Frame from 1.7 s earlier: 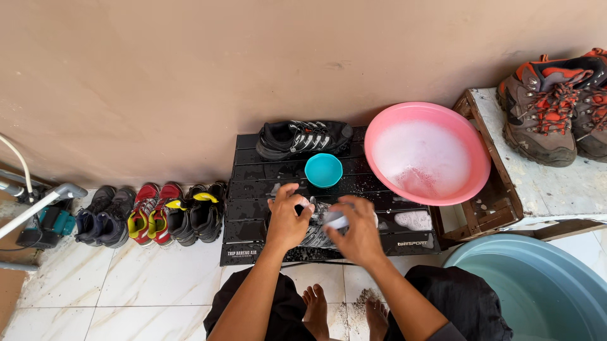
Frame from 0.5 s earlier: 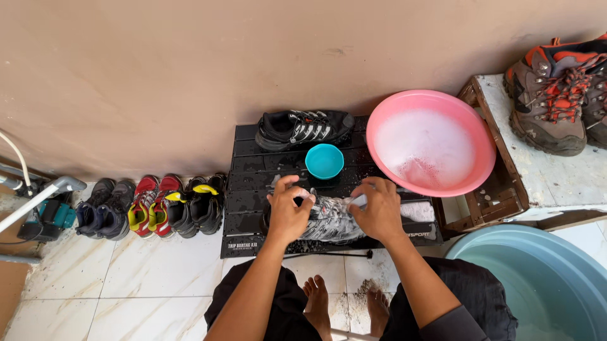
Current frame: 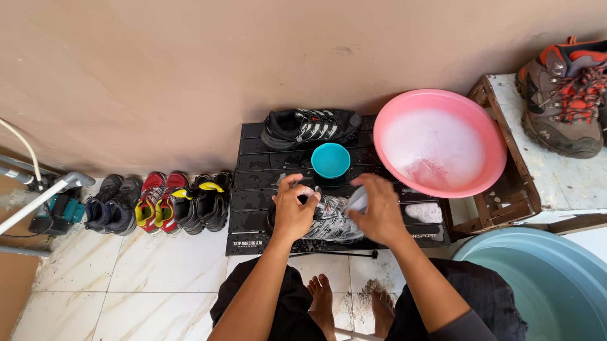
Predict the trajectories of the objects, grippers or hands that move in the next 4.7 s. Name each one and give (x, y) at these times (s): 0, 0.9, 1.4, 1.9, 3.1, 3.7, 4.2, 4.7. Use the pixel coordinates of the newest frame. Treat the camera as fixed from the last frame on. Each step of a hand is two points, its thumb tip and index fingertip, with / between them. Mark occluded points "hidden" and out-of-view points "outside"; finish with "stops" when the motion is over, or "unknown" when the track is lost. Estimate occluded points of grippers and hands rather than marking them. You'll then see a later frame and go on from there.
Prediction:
white scrub brush: (358, 201) (345, 199) (343, 196) (361, 211) (366, 195) (329, 221) (325, 217) (325, 212)
soapy black sneaker: (325, 219) (321, 221) (325, 221) (328, 218) (329, 203) (330, 201) stops
left hand: (316, 194)/(317, 198) (317, 196)/(315, 201) (315, 213)/(317, 205) (321, 221)/(308, 212) (312, 224)/(306, 216) (308, 224)/(305, 216) (303, 223)/(304, 211) (300, 226)/(305, 210)
right hand: (351, 214)/(352, 185) (334, 210)/(348, 187) (330, 202)/(345, 181) (349, 222)/(361, 194) (349, 200)/(379, 173) (315, 234)/(329, 198) (309, 233)/(327, 196) (311, 226)/(330, 193)

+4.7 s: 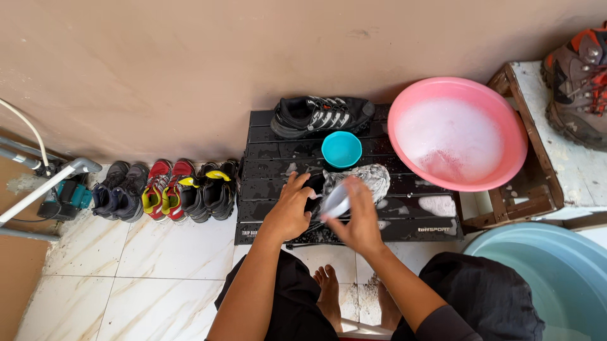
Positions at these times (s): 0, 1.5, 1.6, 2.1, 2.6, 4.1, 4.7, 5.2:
white scrub brush: (335, 202) (321, 213) (327, 205) (342, 191) (335, 203) (327, 207) (341, 197) (338, 201)
left hand: (309, 215)/(314, 199) (306, 226)/(317, 184) (307, 226)/(317, 183) (310, 215)/(316, 183) (310, 206)/(315, 180) (312, 208)/(312, 178) (313, 208)/(318, 168) (312, 207)/(315, 173)
right hand: (320, 215)/(341, 182) (308, 227)/(317, 189) (315, 216)/(326, 186) (328, 200)/(344, 171) (322, 215)/(334, 183) (321, 223)/(328, 181) (328, 212)/(348, 172) (325, 216)/(345, 176)

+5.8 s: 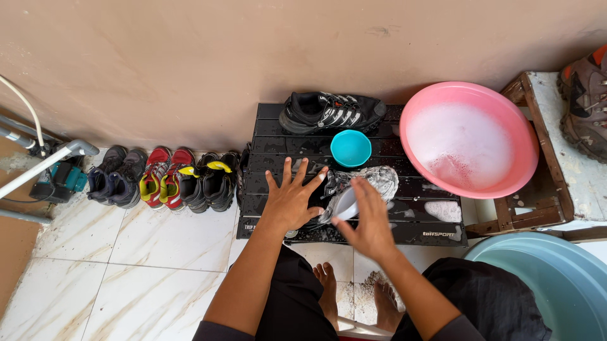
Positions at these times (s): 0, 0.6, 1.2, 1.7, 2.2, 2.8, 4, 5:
white scrub brush: (346, 204) (352, 197) (339, 212) (333, 214) (334, 212) (340, 208) (333, 219) (333, 208)
right hand: (332, 220)/(350, 178) (338, 212)/(358, 175) (327, 228)/(337, 190) (323, 231)/(329, 191) (325, 229)/(327, 189) (331, 220)/(340, 184) (321, 238)/(328, 195) (320, 226)/(334, 186)

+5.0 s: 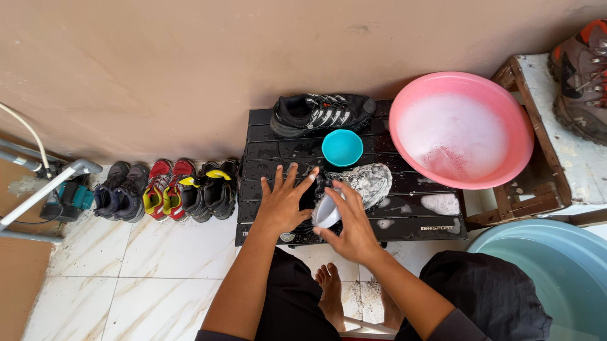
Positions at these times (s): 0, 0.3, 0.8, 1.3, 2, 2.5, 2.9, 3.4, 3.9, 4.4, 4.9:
white scrub brush: (327, 210) (336, 201) (340, 196) (340, 195) (328, 212) (328, 219) (342, 203) (351, 207) (336, 213) (353, 207) (348, 201)
right hand: (315, 229)/(326, 188) (329, 213)/(340, 179) (332, 209)/(339, 177) (332, 208)/(340, 178) (317, 233)/(325, 193) (317, 238)/(322, 197) (332, 214)/(343, 183) (338, 213)/(356, 186) (321, 218)/(333, 193) (340, 213)/(352, 192) (338, 209)/(346, 180)

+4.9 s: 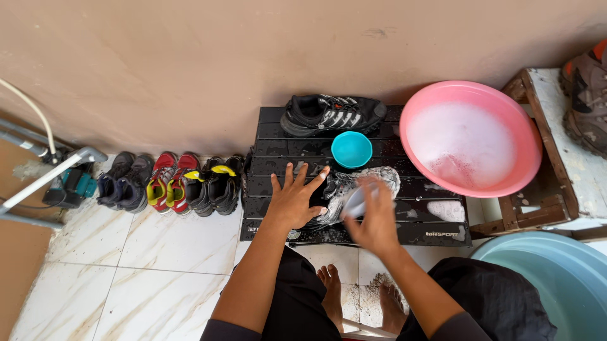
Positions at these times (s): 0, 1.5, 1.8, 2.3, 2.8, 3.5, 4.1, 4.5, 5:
white scrub brush: (356, 202) (373, 190) (368, 200) (375, 196) (348, 203) (356, 196) (347, 199) stops
right hand: (345, 209)/(355, 180) (363, 200)/(373, 167) (358, 212)/(360, 189) (366, 206)/(372, 189) (337, 204)/(348, 195) (344, 198)/(354, 188) (335, 205)/(342, 192) (339, 199)/(351, 186) (337, 202)/(346, 191)

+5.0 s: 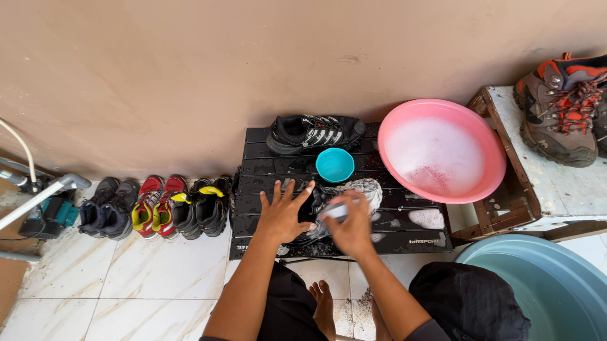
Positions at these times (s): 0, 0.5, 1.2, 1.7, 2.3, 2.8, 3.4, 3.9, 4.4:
white scrub brush: (336, 211) (361, 203) (368, 206) (369, 205) (364, 210) (356, 216) (366, 206) (370, 202) (371, 203)
left hand: (313, 227)/(312, 183) (314, 228)/(312, 183) (314, 226)/(312, 183) (314, 224)/(313, 182) (309, 223)/(311, 185) (306, 221)/(311, 186) (317, 194)/(309, 198) (295, 235)/(296, 196) (291, 238)/(294, 212)
right hand: (323, 216)/(332, 205) (353, 207)/(361, 196) (360, 212)/(366, 198) (360, 210)/(369, 195) (357, 228)/(362, 192) (344, 231)/(362, 195) (354, 220)/(372, 188) (359, 211)/(381, 181) (357, 211)/(382, 184)

